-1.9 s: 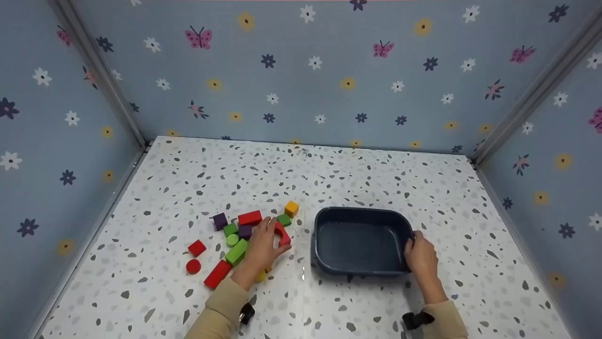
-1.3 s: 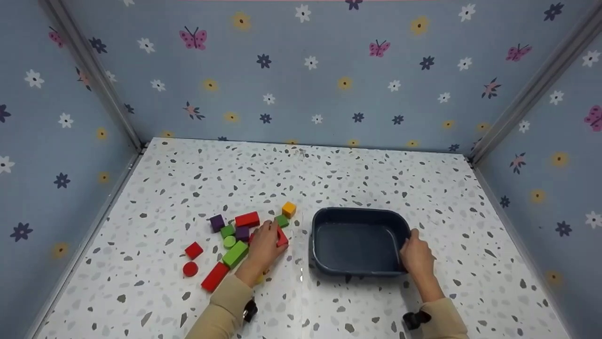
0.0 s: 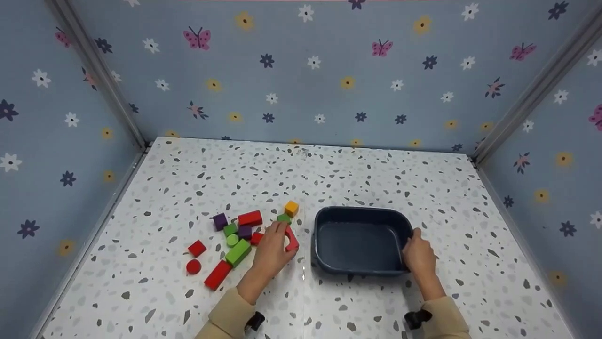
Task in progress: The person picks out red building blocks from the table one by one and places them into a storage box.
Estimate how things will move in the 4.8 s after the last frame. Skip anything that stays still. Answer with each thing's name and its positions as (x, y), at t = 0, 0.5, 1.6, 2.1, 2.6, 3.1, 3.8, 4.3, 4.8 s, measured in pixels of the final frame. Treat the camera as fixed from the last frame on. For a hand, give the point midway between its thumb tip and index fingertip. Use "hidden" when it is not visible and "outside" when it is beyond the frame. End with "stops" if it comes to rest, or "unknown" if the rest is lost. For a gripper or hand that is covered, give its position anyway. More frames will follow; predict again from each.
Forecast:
red arch block: (292, 239) (307, 238) (340, 243) (344, 247) (345, 250) (345, 252) (345, 254) (343, 251) (341, 248)
left hand: (286, 230) (303, 229) (335, 233) (340, 238) (339, 243) (339, 245) (338, 243) (340, 232) (330, 224)

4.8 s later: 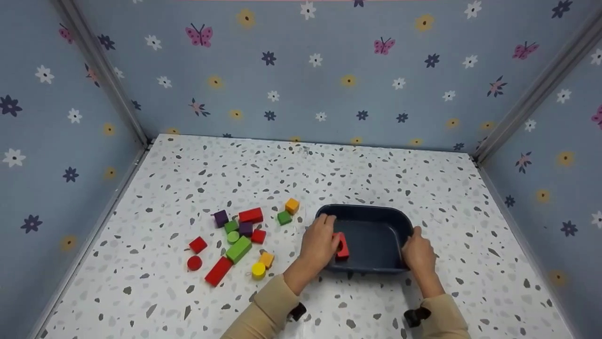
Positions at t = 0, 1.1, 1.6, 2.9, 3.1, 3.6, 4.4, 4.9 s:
red rectangular block: (250, 216) (250, 216) (250, 216) (259, 213) (260, 214) (260, 212) (275, 209) (287, 211)
left hand: (331, 221) (282, 221) (268, 214) (253, 210) (253, 211) (254, 210) (271, 205) (283, 206)

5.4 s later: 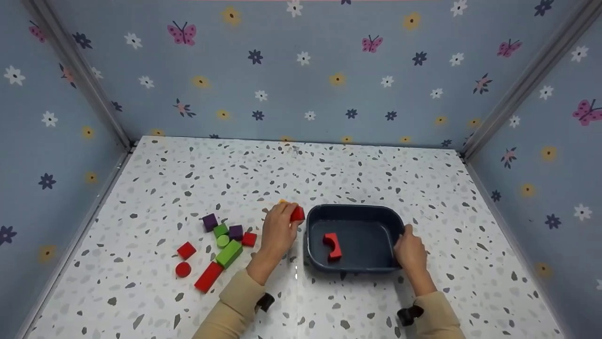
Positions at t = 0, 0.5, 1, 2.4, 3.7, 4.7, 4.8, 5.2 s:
red rectangular block: (296, 214) (312, 213) (324, 215) hidden hidden (326, 228) stops
left hand: (292, 208) (308, 207) (321, 211) (325, 221) (324, 223) (324, 208) (321, 208) (305, 208)

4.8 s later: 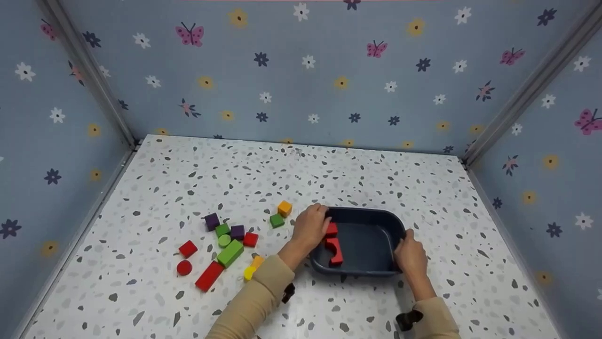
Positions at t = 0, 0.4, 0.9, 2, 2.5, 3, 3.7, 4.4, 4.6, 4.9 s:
small red cube: (250, 240) (250, 240) (250, 240) hidden hidden hidden hidden (277, 234) (282, 234) (292, 234)
left hand: (323, 210) (306, 209) (283, 213) (257, 231) (255, 232) unknown

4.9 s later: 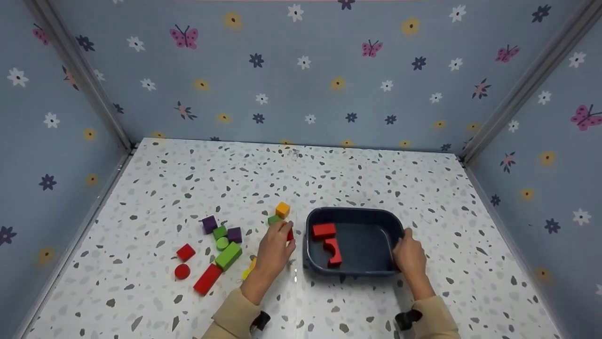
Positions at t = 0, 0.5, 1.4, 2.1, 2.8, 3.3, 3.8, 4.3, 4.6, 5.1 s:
small red cube: (290, 235) (311, 240) (345, 245) hidden hidden hidden hidden (347, 251) stops
left hand: (287, 228) (308, 231) (341, 238) (346, 245) (342, 248) (342, 248) (350, 245) (342, 231) (331, 229) (308, 237)

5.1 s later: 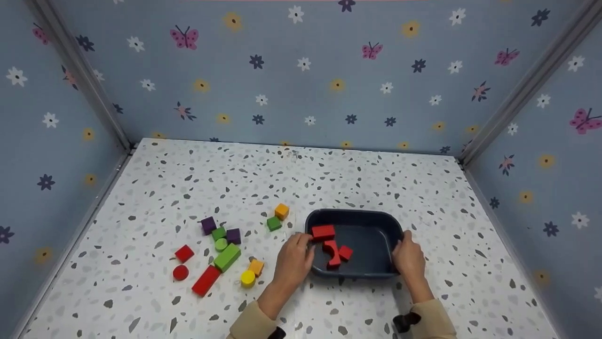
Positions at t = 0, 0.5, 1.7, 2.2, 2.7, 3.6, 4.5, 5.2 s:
long red rectangular block: (206, 281) (206, 281) (206, 281) (206, 281) (212, 275) (214, 278) (243, 270) (274, 259)
left hand: (307, 239) (280, 251) (222, 257) (212, 264) (205, 272) (205, 275) (237, 263) (267, 253)

